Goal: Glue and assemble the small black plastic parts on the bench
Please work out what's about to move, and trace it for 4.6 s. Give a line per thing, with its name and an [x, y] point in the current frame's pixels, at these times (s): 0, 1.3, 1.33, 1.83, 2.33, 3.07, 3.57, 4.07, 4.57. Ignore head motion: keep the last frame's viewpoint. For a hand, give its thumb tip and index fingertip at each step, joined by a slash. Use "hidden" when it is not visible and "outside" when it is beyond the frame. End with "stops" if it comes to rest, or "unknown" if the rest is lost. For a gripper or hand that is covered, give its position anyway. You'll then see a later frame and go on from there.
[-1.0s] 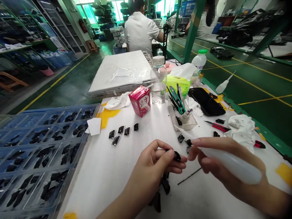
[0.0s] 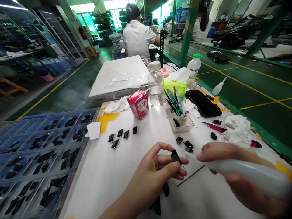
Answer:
white squeeze glue bottle: hidden [240, 174] [240, 174] [241, 173] [241, 173] [240, 172] [241, 171] [203, 111] [190, 116]
small black plastic part with wire: [176, 158] [181, 163] [181, 163] [181, 163] [180, 163] [180, 162] [180, 162] [175, 155] [168, 149]
left hand: [183, 162]/[175, 153] [190, 170]/[186, 156] [190, 170]/[186, 156] [191, 169]/[186, 156] [191, 169]/[186, 156] [191, 172]/[188, 153] [189, 171]/[187, 152] [183, 161]/[180, 150] [174, 152]/[170, 146]

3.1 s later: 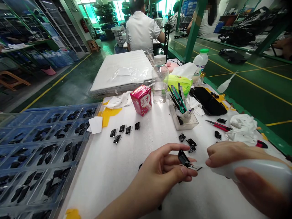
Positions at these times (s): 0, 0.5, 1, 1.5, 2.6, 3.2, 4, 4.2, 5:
white squeeze glue bottle: [255, 172] [256, 172] [208, 108] [197, 112] stops
small black plastic part with wire: [184, 159] [184, 159] [179, 152] [171, 145] [165, 140] [166, 140] [165, 141] [165, 141] [175, 148]
small black plastic insert: [182, 137] [182, 137] [182, 137] [182, 137] [182, 137] [182, 137] [181, 139] [182, 139] [188, 157]
thin metal applicator stick: hidden hidden hidden [192, 111] [194, 126] [192, 127] [187, 109] stops
left hand: [195, 170]/[192, 151] [193, 169]/[191, 150] [187, 158]/[184, 147] [179, 149]/[174, 143] [172, 141]/[168, 137] [173, 143]/[170, 139] [173, 143]/[168, 138] [172, 142]/[167, 137] [174, 157]/[177, 145]
right hand: [235, 170]/[213, 172] [243, 173]/[215, 172] [200, 111]/[197, 104] [199, 111]/[198, 106] [198, 118]/[199, 122] [200, 116]/[202, 119] [187, 141]/[180, 140] [188, 143]/[178, 139] [206, 159]/[195, 162]

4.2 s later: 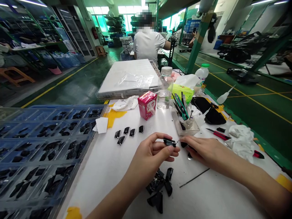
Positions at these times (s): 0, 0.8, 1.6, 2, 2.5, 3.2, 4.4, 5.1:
small black plastic part with wire: [170, 143] [179, 150] [186, 158] [189, 160] [192, 164] [194, 162] [183, 160] [185, 171]
small black plastic insert: [184, 144] [191, 158] [192, 161] [193, 162] [193, 164] [195, 162] [184, 161] [185, 172]
left hand: [177, 144]/[172, 140] [179, 158]/[182, 147] [184, 165]/[191, 153] [185, 166]/[194, 157] [189, 170]/[196, 162] [190, 171]/[197, 168] [184, 152]/[184, 162] [188, 162]/[186, 170]
right hand: [189, 148]/[180, 144] [208, 160]/[198, 163] [205, 156]/[193, 161] [205, 158]/[193, 163] [206, 161]/[192, 165] [207, 160]/[195, 165] [193, 168]/[188, 161] [200, 172]/[183, 174]

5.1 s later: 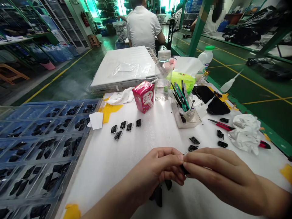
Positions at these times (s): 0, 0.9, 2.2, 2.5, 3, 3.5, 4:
small black plastic part with wire: [184, 168] [173, 145] [184, 156] [184, 156] [185, 158] [179, 151] [178, 152]
small black plastic insert: [185, 170] [173, 146] [185, 156] [185, 156] [186, 158] [180, 151] [178, 153]
thin black rod with yellow tip: hidden [189, 178] hidden hidden hidden hidden [206, 171]
left hand: [187, 158]/[185, 166] [179, 150]/[177, 146] [190, 166]/[191, 158] [190, 165]/[190, 157] [187, 165]/[192, 160] [180, 149]/[182, 150] [176, 151]/[178, 153]
right hand: [202, 171]/[182, 172] [205, 173]/[194, 182] [195, 157]/[191, 160] [193, 155]/[192, 160] [193, 155]/[186, 154] [198, 157]/[189, 158] [195, 189]/[193, 201]

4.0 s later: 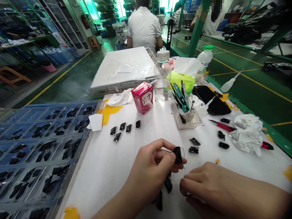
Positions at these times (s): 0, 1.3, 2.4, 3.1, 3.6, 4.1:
white squeeze glue bottle: [203, 111] [203, 111] [203, 111] [212, 114] [229, 112] [212, 137]
small black plastic part with wire: [177, 155] [157, 136] [126, 137] stops
small black plastic insert: [178, 156] [158, 136] [126, 137] stops
small black plastic shell: hidden hidden hidden hidden [158, 164] [159, 154]
thin black rod with yellow tip: [208, 173] [198, 168] stops
left hand: [176, 154]/[179, 156] [157, 135]/[161, 139] [151, 160]/[153, 157] [149, 207]/[158, 170] [153, 171]/[157, 162] [159, 157]/[160, 149]
right hand: [196, 193]/[194, 205] [185, 169]/[184, 173] [216, 121]/[222, 119] [207, 116]/[209, 111] [218, 113]/[220, 104] [206, 140]/[203, 127]

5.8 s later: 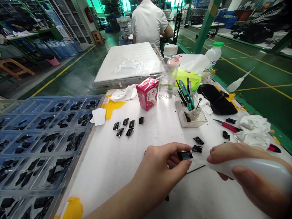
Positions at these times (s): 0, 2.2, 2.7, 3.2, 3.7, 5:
white squeeze glue bottle: [253, 172] hidden [251, 168] [250, 168] hidden [210, 107]
small black plastic shell: [185, 156] [185, 158] [185, 157] [185, 157] [179, 149] [180, 147]
thin metal applicator stick: [198, 105] [198, 105] [198, 105] [198, 105] [198, 105] [218, 122]
left hand: [191, 163]/[193, 150] [190, 166]/[194, 153] [191, 166]/[194, 153] [191, 165]/[194, 153] [187, 155]/[187, 145] [190, 155]/[186, 148]

